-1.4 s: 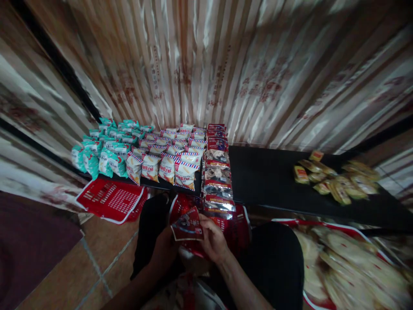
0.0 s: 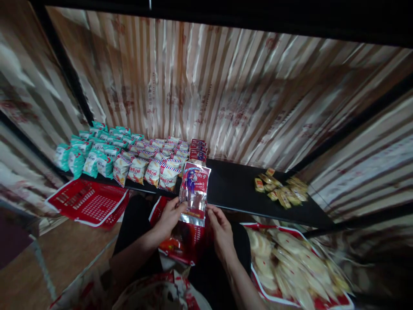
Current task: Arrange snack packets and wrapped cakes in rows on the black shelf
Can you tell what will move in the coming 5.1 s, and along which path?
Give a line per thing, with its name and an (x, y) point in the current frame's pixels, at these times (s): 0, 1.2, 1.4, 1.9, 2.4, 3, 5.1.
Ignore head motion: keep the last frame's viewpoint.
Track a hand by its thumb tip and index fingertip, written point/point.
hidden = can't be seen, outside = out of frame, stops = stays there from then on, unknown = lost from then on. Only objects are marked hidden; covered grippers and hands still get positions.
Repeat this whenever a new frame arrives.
red and silver snack packet: (195, 194) (195, 202) (201, 195) (204, 207) (202, 194) (202, 171) (198, 167)
left hand: (189, 203)/(190, 202) (197, 212)/(200, 210) (201, 209)/(202, 207) (202, 210)/(203, 209) (197, 196)/(197, 193) (194, 185)/(197, 177) unknown

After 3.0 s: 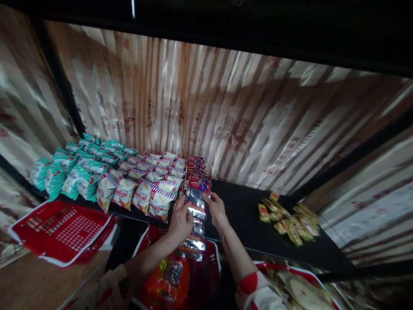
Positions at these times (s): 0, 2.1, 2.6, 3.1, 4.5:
red and silver snack packet: (197, 196) (194, 188) stops
red and silver snack packet: hidden hidden hidden (154, 269) (212, 233)

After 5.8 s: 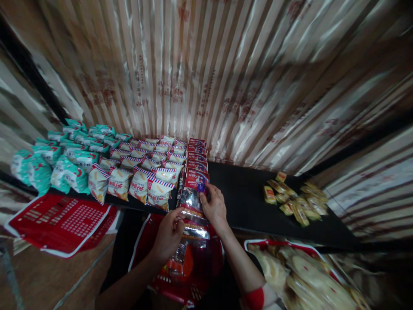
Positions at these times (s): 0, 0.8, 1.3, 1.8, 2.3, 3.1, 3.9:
red and silver snack packet: (194, 197) (195, 195) (195, 187) (192, 188) (192, 187) (192, 187) (192, 195)
left hand: (181, 221)/(184, 210) (186, 204)/(194, 197) (208, 200)/(203, 184) (206, 199)/(202, 184) (205, 199)/(202, 184) (206, 199)/(202, 182) (183, 212)/(186, 206)
right hand: (203, 193)/(205, 185) (195, 185)/(197, 177) (201, 166)/(199, 161) (189, 160)/(189, 155) (188, 159)/(190, 154) (187, 159)/(189, 151) (246, 198)/(247, 191)

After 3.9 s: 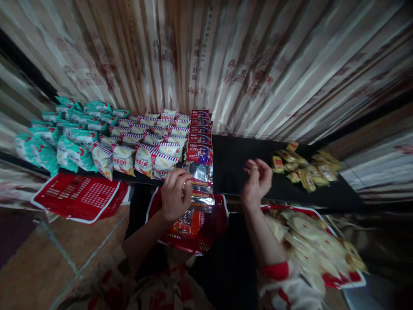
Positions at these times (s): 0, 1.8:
right hand: (256, 167)/(257, 160) (177, 226)/(172, 217)

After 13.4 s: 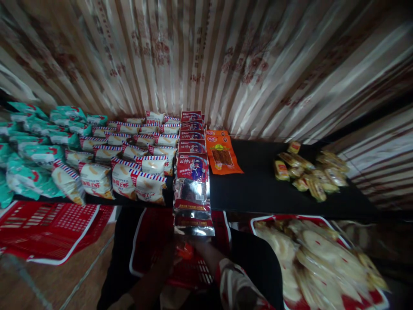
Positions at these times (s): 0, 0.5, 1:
orange snack packet: (184, 251) (187, 247) (209, 280)

